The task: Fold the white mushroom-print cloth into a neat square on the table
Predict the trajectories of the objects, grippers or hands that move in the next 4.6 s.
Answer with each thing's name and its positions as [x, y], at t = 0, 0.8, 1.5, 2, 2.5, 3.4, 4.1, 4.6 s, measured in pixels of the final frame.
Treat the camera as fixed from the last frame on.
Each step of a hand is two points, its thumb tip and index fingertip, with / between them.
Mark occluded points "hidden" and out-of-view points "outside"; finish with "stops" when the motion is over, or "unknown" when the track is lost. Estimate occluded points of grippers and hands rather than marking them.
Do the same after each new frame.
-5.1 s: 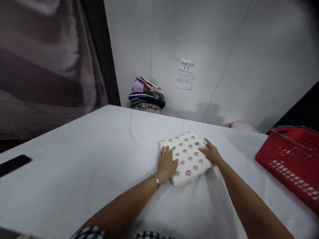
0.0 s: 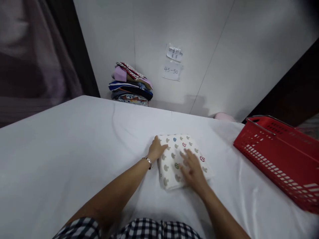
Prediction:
white mushroom-print cloth: [182, 159] [169, 145] [171, 146] [171, 145] [171, 146] [171, 146] [164, 146] [165, 146]
left hand: [166, 144]/[160, 136] [190, 165]/[188, 159] [189, 164]/[190, 162] [187, 157]/[186, 157] [187, 158]/[187, 158] [186, 166]/[187, 159] [150, 136]/[148, 132] [174, 177]/[179, 159]
right hand: [183, 166]/[182, 154] [195, 161]/[191, 159] [194, 163]/[195, 166] [192, 163]/[193, 169] [188, 162]/[188, 166] [193, 158]/[190, 160] [178, 168]/[178, 157] [194, 145]/[191, 138]

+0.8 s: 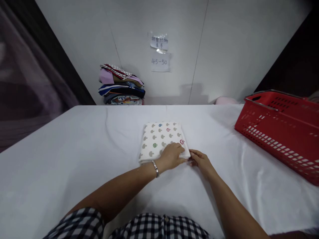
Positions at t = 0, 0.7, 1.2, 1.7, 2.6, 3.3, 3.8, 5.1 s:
white mushroom-print cloth: [163, 141] [164, 142] [164, 141] [164, 142] [164, 141] [159, 143] [158, 143] [154, 144]
left hand: [186, 158]/[184, 152] [185, 157]/[186, 155] [182, 151]/[181, 151] [182, 151]/[182, 152] [181, 159]/[181, 153] [143, 135]/[141, 131] [170, 173]/[173, 154] [142, 163]/[145, 162]
right hand: [190, 153]/[188, 151] [190, 156]/[191, 158] [189, 156]/[190, 161] [184, 156]/[185, 159] [189, 150]/[187, 153] [173, 163]/[174, 151] [189, 137]/[186, 130] [180, 154]/[175, 154]

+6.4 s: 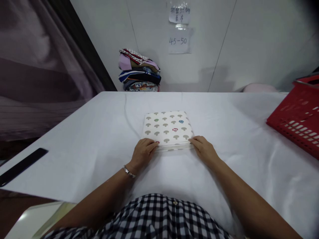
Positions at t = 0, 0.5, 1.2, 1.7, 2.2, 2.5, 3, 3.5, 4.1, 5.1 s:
white mushroom-print cloth: [167, 129] [168, 129] [167, 130] [167, 130] [167, 131] [167, 130] [167, 131] [170, 135] [179, 143] [183, 145]
left hand: [157, 146]/[159, 143] [156, 146]/[157, 147] [166, 148]/[167, 147] [167, 145]/[168, 143] [166, 145]/[171, 144] [168, 149]/[172, 144] [162, 148]/[169, 144] [157, 151]/[166, 147] [156, 149]/[163, 146] [151, 133]/[151, 135]
right hand: [195, 144]/[189, 141] [196, 145]/[190, 145] [190, 144]/[185, 145] [188, 145]/[184, 146] [188, 146]/[183, 147] [190, 145]/[184, 145] [191, 145]/[184, 144] [185, 150]/[184, 154] [198, 135]/[201, 138] [191, 125]/[195, 128]

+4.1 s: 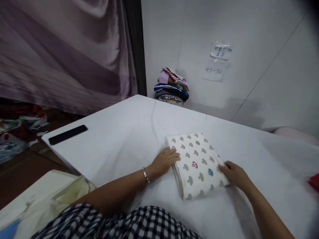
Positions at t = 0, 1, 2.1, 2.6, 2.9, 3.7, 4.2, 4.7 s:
white mushroom-print cloth: [196, 163] [199, 168] [198, 167] [200, 166] [202, 159] [199, 159] stops
left hand: [173, 161]/[181, 161] [171, 143]/[171, 145] [177, 142]/[174, 143] [180, 149]/[176, 153] [180, 150]/[179, 154] [179, 158]/[178, 159] [181, 154]/[178, 157] [180, 144]/[174, 141]
right hand: [219, 164]/[221, 167] [212, 149]/[215, 154] [206, 147]/[211, 143] [215, 156]/[218, 153] [217, 154]/[221, 153] [193, 164]/[194, 150] [180, 182]/[175, 167] [200, 180]/[198, 165]

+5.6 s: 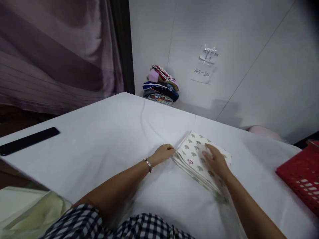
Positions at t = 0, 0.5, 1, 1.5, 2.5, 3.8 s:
left hand: [175, 151]/[174, 153] [187, 148]/[181, 149] [189, 144]/[183, 144] [190, 140]/[184, 140] [188, 135]/[184, 137] unknown
right hand: [206, 153]/[206, 144] [188, 175]/[184, 161] [186, 177]/[182, 163] [186, 178]/[182, 164] [198, 167]/[199, 153] [206, 157]/[208, 149]

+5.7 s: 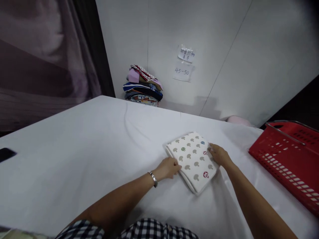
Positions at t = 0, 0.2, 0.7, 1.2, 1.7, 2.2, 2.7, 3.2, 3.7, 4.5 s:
white mushroom-print cloth: [193, 159] [198, 159] [195, 158] [195, 158] [194, 156] [194, 156] [194, 155] [193, 155] [192, 155] [188, 153]
left hand: [182, 165]/[178, 169] [182, 150]/[180, 147] [181, 147]/[181, 141] [180, 150]/[181, 144] [179, 152]/[179, 149] [186, 150]/[186, 144] [207, 162]/[204, 152] [211, 170]/[210, 160] [209, 152]/[206, 148] [203, 152]/[201, 145]

